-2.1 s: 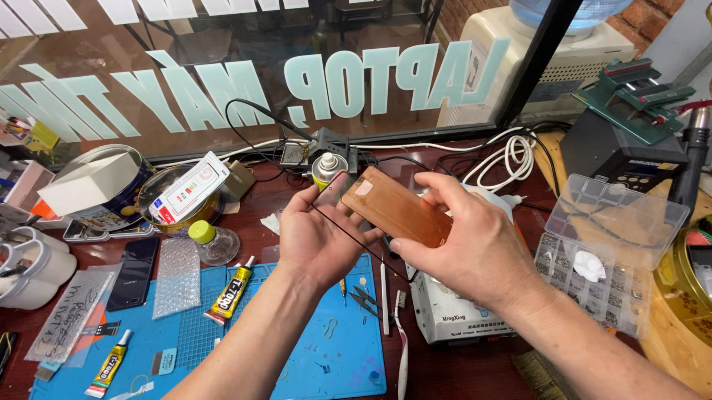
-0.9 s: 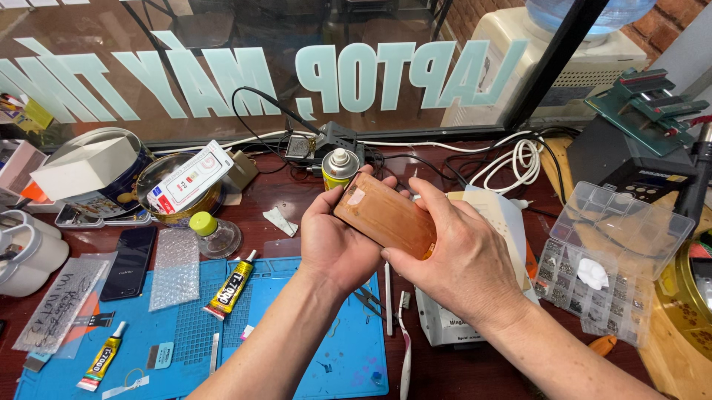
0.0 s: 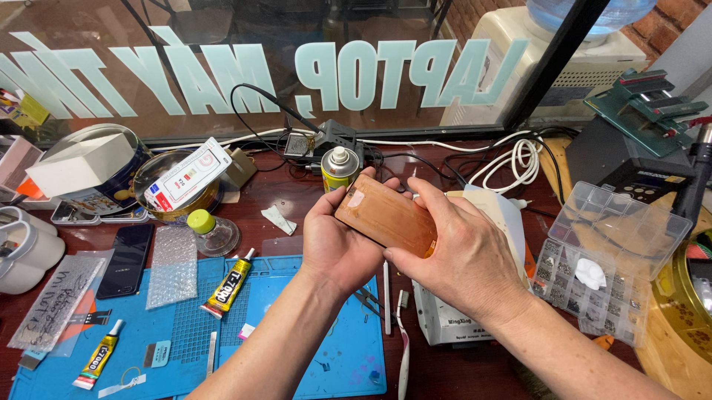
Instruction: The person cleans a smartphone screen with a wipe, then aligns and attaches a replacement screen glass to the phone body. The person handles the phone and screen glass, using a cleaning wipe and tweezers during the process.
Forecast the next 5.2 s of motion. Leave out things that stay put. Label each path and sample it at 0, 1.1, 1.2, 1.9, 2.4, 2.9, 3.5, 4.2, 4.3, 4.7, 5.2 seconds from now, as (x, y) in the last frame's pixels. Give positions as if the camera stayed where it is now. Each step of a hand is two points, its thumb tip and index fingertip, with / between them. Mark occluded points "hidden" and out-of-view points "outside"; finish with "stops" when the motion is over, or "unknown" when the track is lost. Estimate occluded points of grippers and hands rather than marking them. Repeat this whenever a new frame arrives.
clear screen glass with black border: (384, 219) (386, 219) (386, 219) (387, 221) (387, 223) (388, 229) (384, 238) (392, 241) (393, 241) (396, 241) (402, 244)
left hand: (346, 188)/(372, 168) (338, 185)/(376, 170) (338, 186)/(376, 170) (330, 183)/(378, 175) (315, 181)/(377, 176) (315, 181)/(380, 174) (315, 180)/(377, 182) (327, 185)/(384, 187) (329, 186)/(384, 188) (332, 186)/(387, 185) (358, 201)/(385, 194)
right hand: (393, 256)/(414, 180) (395, 257)/(416, 181) (395, 256)/(416, 180) (396, 256)/(414, 183) (396, 253)/(418, 182) (395, 251)/(419, 176) (397, 250)/(421, 174) (389, 247)/(421, 178) (388, 248)/(422, 179) (388, 250)/(419, 182) (395, 238)/(425, 183)

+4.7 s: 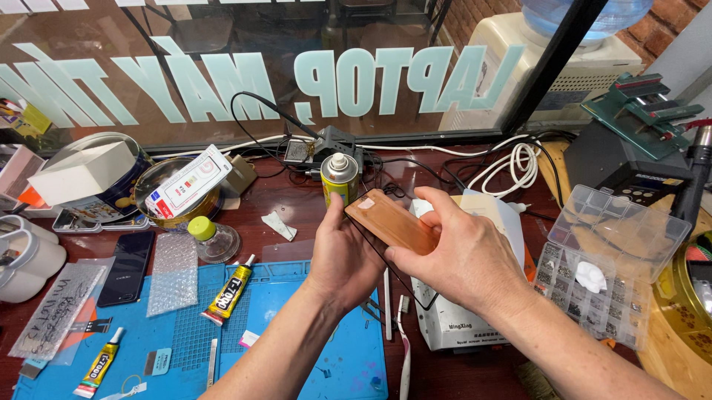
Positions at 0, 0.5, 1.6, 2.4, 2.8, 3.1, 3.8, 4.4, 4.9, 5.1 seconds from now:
copper-backed phone display panel: (395, 223) (394, 219) (453, 229) (421, 212) (414, 216) (405, 221) (391, 234) stops
clear screen glass with black border: (395, 247) (401, 250) (381, 264) (382, 252) (385, 240) stops
left hand: (330, 193)/(385, 192) (356, 208)/(384, 200) (343, 223)/(384, 205) (318, 196)/(373, 194) (335, 202)/(364, 183) (335, 202)/(359, 182) (344, 201)/(378, 186) (348, 204)/(380, 188) stops
right hand: (387, 256)/(417, 188) (394, 244)/(423, 189) (436, 205)/(426, 197) (416, 240)/(441, 178) (413, 249)/(437, 183) (406, 259)/(427, 186) (400, 273)/(415, 196) stops

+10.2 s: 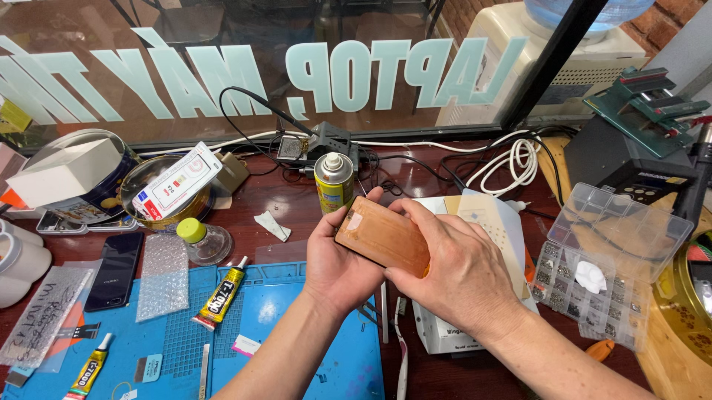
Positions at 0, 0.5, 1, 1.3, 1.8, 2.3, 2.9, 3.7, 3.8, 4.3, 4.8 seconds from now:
copper-backed phone display panel: (385, 238) (384, 238) (384, 238) (384, 238) (385, 237) (385, 237) (382, 236) (397, 238) (398, 240) (399, 250) (398, 246)
clear screen glass with black border: (383, 239) (382, 240) (382, 240) (382, 239) (383, 238) (383, 238) (381, 238) (397, 238) (398, 240) (398, 250) (398, 246)
left hand: (347, 207)/(377, 189) (345, 207)/(378, 189) (347, 207)/(377, 189) (347, 207)/(379, 189) (347, 208)/(379, 190) (347, 209)/(379, 190) (342, 208)/(376, 186) (351, 204)/(386, 209) (353, 205)/(387, 211) (350, 195)/(395, 210) (367, 196)/(403, 210)
right hand: (392, 273)/(402, 204) (392, 275)/(402, 206) (392, 279)/(398, 209) (392, 279)/(398, 209) (393, 278)/(397, 206) (392, 280)/(396, 204) (392, 278)/(398, 199) (415, 269)/(411, 194) (417, 272)/(411, 194) stops

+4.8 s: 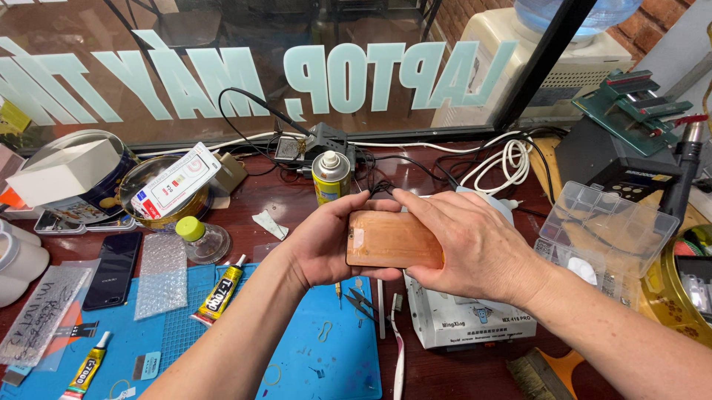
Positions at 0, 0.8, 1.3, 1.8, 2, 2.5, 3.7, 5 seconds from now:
copper-backed phone display panel: (396, 240) (398, 240) (461, 222) (466, 235) (466, 236) (464, 237) (470, 242) (468, 244)
left hand: (365, 192)/(400, 205) (364, 189)/(403, 205) (416, 233)/(412, 174) (442, 262)/(449, 206) (439, 263)/(442, 215) (439, 262)/(438, 219) stops
right hand: (414, 269)/(400, 189) (418, 267)/(405, 188) (472, 252)/(468, 179) (474, 260)/(469, 185) (476, 261)/(465, 184) (474, 264)/(461, 187) (511, 280)/(507, 193) (511, 275)/(505, 192)

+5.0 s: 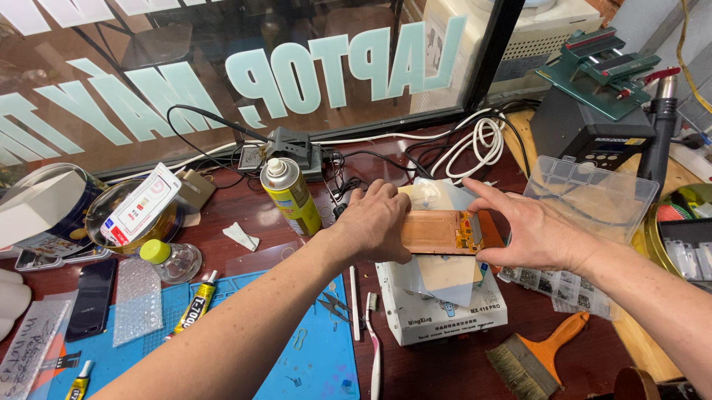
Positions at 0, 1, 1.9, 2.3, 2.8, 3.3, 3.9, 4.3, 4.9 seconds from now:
left hand: (401, 258)/(398, 213) (349, 188)/(353, 190) (368, 224)/(388, 226) (370, 222)/(389, 226) (373, 221)/(390, 226) (373, 221)/(389, 226) (369, 218)/(389, 225) (363, 207)/(389, 221) (365, 207)/(391, 221)
right hand: (478, 260)/(462, 174) (480, 259)/(462, 176) (480, 261)/(462, 177) (480, 260)/(461, 178) (480, 260)/(461, 178) (481, 261)/(461, 180) (482, 262)/(460, 183) (507, 207)/(496, 187) (495, 224)/(480, 221)

